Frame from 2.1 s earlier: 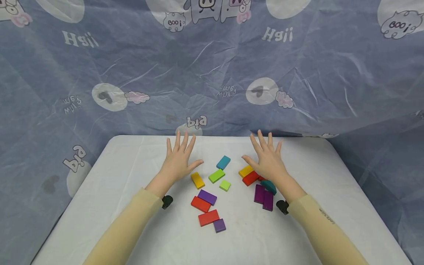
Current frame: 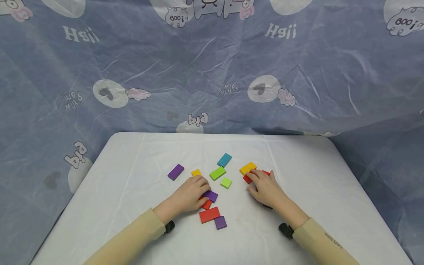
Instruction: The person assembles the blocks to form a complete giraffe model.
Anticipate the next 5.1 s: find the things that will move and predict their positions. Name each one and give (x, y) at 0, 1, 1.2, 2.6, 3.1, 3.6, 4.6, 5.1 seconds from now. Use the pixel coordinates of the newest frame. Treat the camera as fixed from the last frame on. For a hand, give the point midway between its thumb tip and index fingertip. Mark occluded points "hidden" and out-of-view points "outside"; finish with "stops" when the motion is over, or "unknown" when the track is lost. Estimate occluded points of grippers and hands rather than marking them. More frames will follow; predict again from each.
red rectangular block: (248, 178) (249, 177) (249, 177) (244, 179) (237, 196) (235, 195) stops
left hand: (214, 195) (215, 194) (217, 195) (222, 198) (222, 198) (223, 199) (223, 198) (207, 191)
right hand: (253, 180) (255, 178) (255, 178) (250, 181) (241, 198) stops

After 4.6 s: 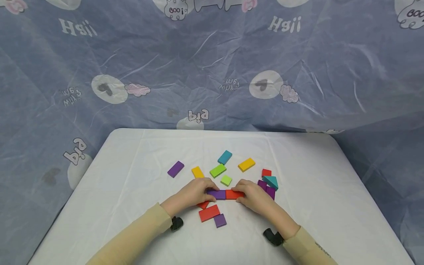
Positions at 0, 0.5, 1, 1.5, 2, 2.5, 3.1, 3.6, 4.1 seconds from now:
red rectangular block: (203, 205) (203, 205) (200, 201) (210, 205) (215, 205) stops
left hand: (223, 196) (207, 189) (200, 201) (208, 208) (213, 207) (219, 201) stops

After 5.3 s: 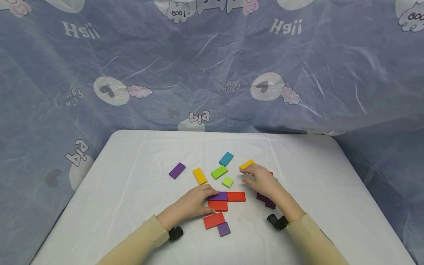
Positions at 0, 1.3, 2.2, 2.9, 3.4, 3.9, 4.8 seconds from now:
yellow rectangular block: (247, 165) (248, 168) (242, 210) (239, 211) (237, 208) stops
right hand: (246, 177) (254, 169) (246, 211) (243, 213) (241, 211) (242, 210) (242, 203)

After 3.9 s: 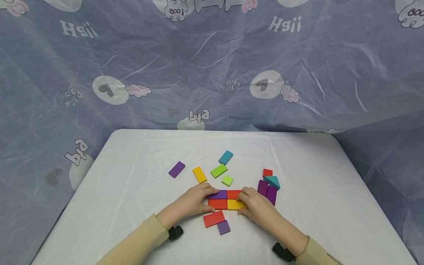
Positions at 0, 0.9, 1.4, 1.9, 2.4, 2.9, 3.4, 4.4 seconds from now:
red rectangular block: (214, 219) (214, 219) (214, 219) (214, 219) (214, 219) (214, 219) (214, 219) (226, 221)
yellow rectangular block: (199, 174) (199, 174) (199, 174) (199, 174) (201, 174) (197, 189) (199, 213) (211, 222)
purple square block: (223, 227) (223, 227) (223, 227) (223, 227) (223, 227) (223, 227) (223, 227) (230, 236)

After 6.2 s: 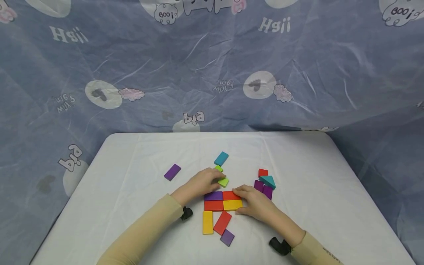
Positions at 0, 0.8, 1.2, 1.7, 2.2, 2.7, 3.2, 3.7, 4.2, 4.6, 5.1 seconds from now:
lime green square block: (223, 182) (218, 181) (208, 188) (200, 214) (206, 242) stops
left hand: (228, 182) (223, 182) (213, 189) (205, 216) (210, 245) (211, 245) (210, 230) (216, 205) stops

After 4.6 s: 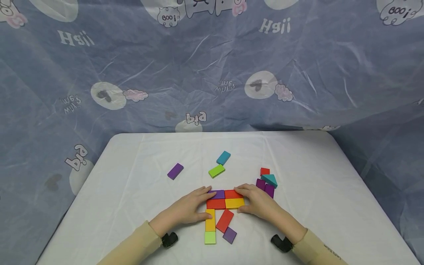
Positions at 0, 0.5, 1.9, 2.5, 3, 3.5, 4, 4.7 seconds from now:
red rectangular block: (225, 221) (225, 221) (225, 221) (223, 222) (226, 223) (238, 223) (241, 221) (241, 220)
purple square block: (229, 235) (229, 235) (229, 235) (229, 235) (233, 232) (246, 234) (250, 240) (250, 241)
right hand: (240, 200) (240, 200) (234, 206) (227, 226) (230, 226) (241, 227) (244, 226) (245, 225)

